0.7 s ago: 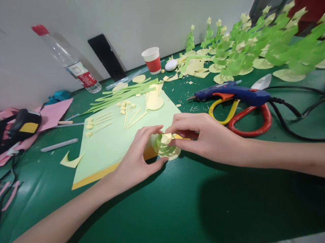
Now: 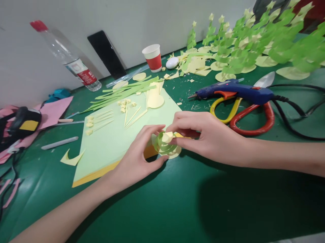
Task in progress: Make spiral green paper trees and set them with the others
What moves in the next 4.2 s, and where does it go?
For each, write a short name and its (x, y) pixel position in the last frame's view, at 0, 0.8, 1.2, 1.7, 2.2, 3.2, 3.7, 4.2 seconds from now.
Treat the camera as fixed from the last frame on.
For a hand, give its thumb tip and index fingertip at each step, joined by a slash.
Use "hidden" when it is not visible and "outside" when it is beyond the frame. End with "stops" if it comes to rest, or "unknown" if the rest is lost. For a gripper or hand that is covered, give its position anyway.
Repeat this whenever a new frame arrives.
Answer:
left hand: (166, 153)/(167, 131) (168, 152)/(168, 133) (167, 152)/(168, 133) (154, 140)/(160, 126) (148, 142)/(157, 136) (150, 147)/(169, 138) (150, 146)/(168, 137) (150, 145)/(163, 138)

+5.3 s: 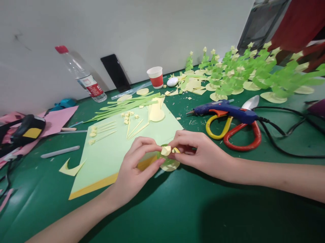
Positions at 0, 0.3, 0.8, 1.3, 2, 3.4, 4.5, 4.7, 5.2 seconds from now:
blue hot glue gun: (224, 109) (224, 109) (224, 109) (224, 109) (224, 109) (217, 106) (214, 105) (214, 105) (206, 105)
left hand: (161, 157)/(166, 154) (163, 156)/(165, 156) (163, 154)/(162, 160) (164, 155)/(163, 158) stops
right hand: (171, 153)/(168, 158) (173, 154)/(168, 159) (172, 155)/(169, 160) (174, 154)/(170, 159) (221, 113)/(233, 108) (227, 112)/(227, 103) (223, 110)/(218, 100) (221, 112)/(217, 103) (189, 135)/(186, 142)

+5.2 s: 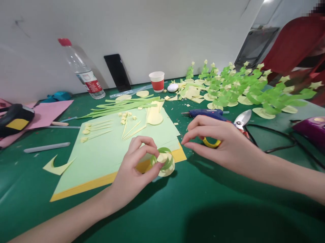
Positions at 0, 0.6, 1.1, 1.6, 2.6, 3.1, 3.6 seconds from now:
right hand: (187, 142)/(183, 148) (166, 157)/(160, 161) (168, 158)/(161, 161) (169, 158)/(162, 161) (168, 110)/(173, 108) (170, 105)/(171, 102) (188, 94)/(189, 94)

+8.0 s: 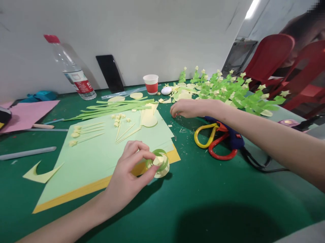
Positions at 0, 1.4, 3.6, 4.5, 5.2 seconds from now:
right hand: (180, 113)/(174, 120) (179, 117)/(181, 117) unknown

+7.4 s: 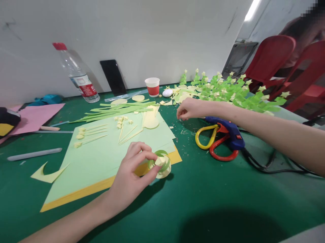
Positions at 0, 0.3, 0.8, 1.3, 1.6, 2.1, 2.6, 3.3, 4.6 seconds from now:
right hand: (182, 117)/(179, 122) (182, 118)/(184, 121) (189, 124)/(186, 126) (183, 119)/(180, 125) (184, 124)/(181, 129) (180, 128)/(180, 128) (183, 121)/(183, 123) (182, 126)/(182, 131) (186, 125)/(188, 132)

